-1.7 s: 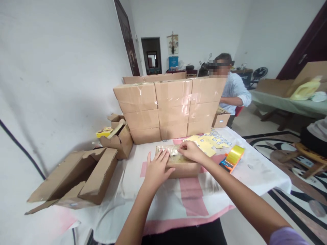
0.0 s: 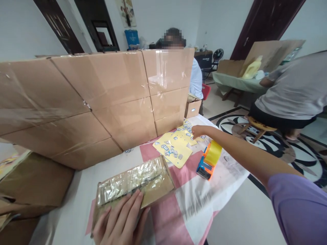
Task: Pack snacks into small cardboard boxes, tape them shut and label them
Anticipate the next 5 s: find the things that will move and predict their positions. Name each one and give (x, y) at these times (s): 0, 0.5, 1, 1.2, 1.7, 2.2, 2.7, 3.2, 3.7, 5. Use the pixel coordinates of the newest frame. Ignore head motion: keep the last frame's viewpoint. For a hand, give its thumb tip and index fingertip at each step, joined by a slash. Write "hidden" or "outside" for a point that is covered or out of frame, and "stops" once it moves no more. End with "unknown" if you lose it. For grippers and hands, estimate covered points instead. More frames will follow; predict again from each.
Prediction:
small taped cardboard box: (135, 191) (134, 190) (134, 190) (135, 191) (125, 195) (126, 195) (128, 195) (127, 194) (125, 193) (124, 197)
small white and blue label: hidden hidden hidden (194, 133) (169, 182) (164, 187) (166, 187) (165, 187) hidden hidden
left hand: (141, 203)/(142, 191) (140, 203)/(142, 190) (141, 205)/(140, 193) (142, 207)/(141, 195) (122, 216)/(121, 206) (120, 217)/(120, 208) (122, 214)/(124, 206) (122, 216)/(126, 204) (123, 214)/(126, 202) (121, 215)/(125, 206)
right hand: (194, 141)/(195, 138) (195, 138)/(194, 138) (195, 140)/(194, 139) (194, 139)/(195, 137) (173, 179)/(172, 178) (166, 193)/(167, 194) (166, 191)/(163, 187) (167, 184)/(165, 189) (180, 148)/(178, 147) (165, 191)/(165, 194)

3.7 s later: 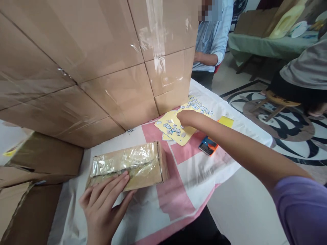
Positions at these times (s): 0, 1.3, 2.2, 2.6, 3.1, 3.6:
small taped cardboard box: (128, 167) (127, 170) (129, 168) (124, 173) (124, 170) (124, 170)
right hand: (184, 126)/(182, 125) (167, 166)/(167, 168) (167, 162)/(166, 161) (164, 169)/(159, 161) (166, 172)/(159, 162) (164, 175)/(159, 161)

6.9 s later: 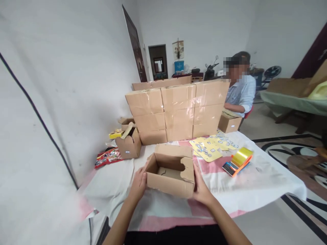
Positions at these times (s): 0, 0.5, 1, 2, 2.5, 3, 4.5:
red snack packet: (108, 157) (103, 149) (96, 139) (185, 166) (182, 169) (177, 175) hidden
right hand: (183, 191)/(193, 162) (183, 193)/(193, 164) (183, 191)/(192, 162) (184, 190)/(184, 172) (183, 191)/(192, 163) (183, 191)/(191, 163) (190, 181)/(188, 168)

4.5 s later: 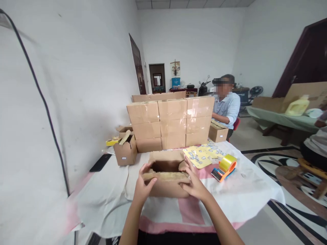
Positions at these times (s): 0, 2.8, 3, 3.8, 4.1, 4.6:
small cardboard box with notched flaps: (166, 180) (171, 172) stops
orange and blue tape dispenser with yellow roll: (224, 169) (213, 191) (209, 188) (208, 188) (207, 187) (211, 187)
left hand: (154, 177)/(146, 164) (212, 193)/(209, 203) (212, 197)/(208, 205) (208, 210)/(207, 213) (208, 210)/(207, 213) (204, 213)/(201, 217)
right hand: (181, 184)/(179, 171) (222, 190)/(211, 192) (217, 184)/(209, 191) unknown

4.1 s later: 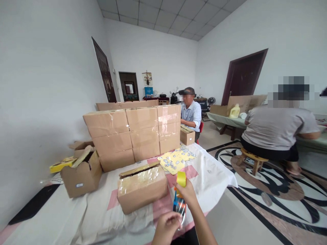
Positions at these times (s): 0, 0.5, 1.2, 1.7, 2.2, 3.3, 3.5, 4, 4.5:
small cardboard box with notched flaps: (142, 189) (142, 189) (142, 189) (142, 189) (142, 189) (142, 189) (142, 189) (144, 182) (144, 182)
orange and blue tape dispenser with yellow roll: (180, 191) (182, 189) (191, 193) (189, 207) hidden (198, 168) stops
strip of clear tape: (181, 218) (177, 220) (179, 239) (181, 241) (145, 212) (150, 199) (148, 197) (144, 165) (141, 169)
left hand: (182, 214)/(183, 218) (180, 219)/(177, 225) (181, 227)/(181, 234) (181, 235)/outside (143, 210)/(143, 205) (144, 198)/(130, 182) (145, 198)/(130, 181) (143, 188)/(140, 169) (142, 188)/(142, 170)
right hand: (174, 181)/(177, 180) (181, 179)/(180, 180) (193, 180)/(192, 185) (199, 185)/(193, 207) unknown

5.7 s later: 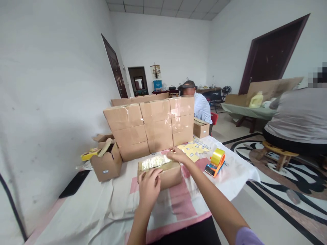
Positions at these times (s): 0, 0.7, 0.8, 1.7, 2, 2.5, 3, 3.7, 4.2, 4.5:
small cardboard box with notched flaps: (160, 172) (153, 174) (153, 174) (152, 174) stops
small white and blue label: hidden hidden hidden (192, 151) (180, 167) (171, 181) (171, 183) (172, 183) hidden hidden
left hand: (157, 177)/(163, 172) (141, 183)/(147, 178) (141, 184)/(146, 178) (143, 184)/(147, 178) (143, 185)/(146, 178) (143, 186)/(146, 179) (143, 186)/(146, 180) (145, 186)/(146, 179) stops
right hand: (166, 155)/(169, 153) (192, 146)/(195, 147) unknown

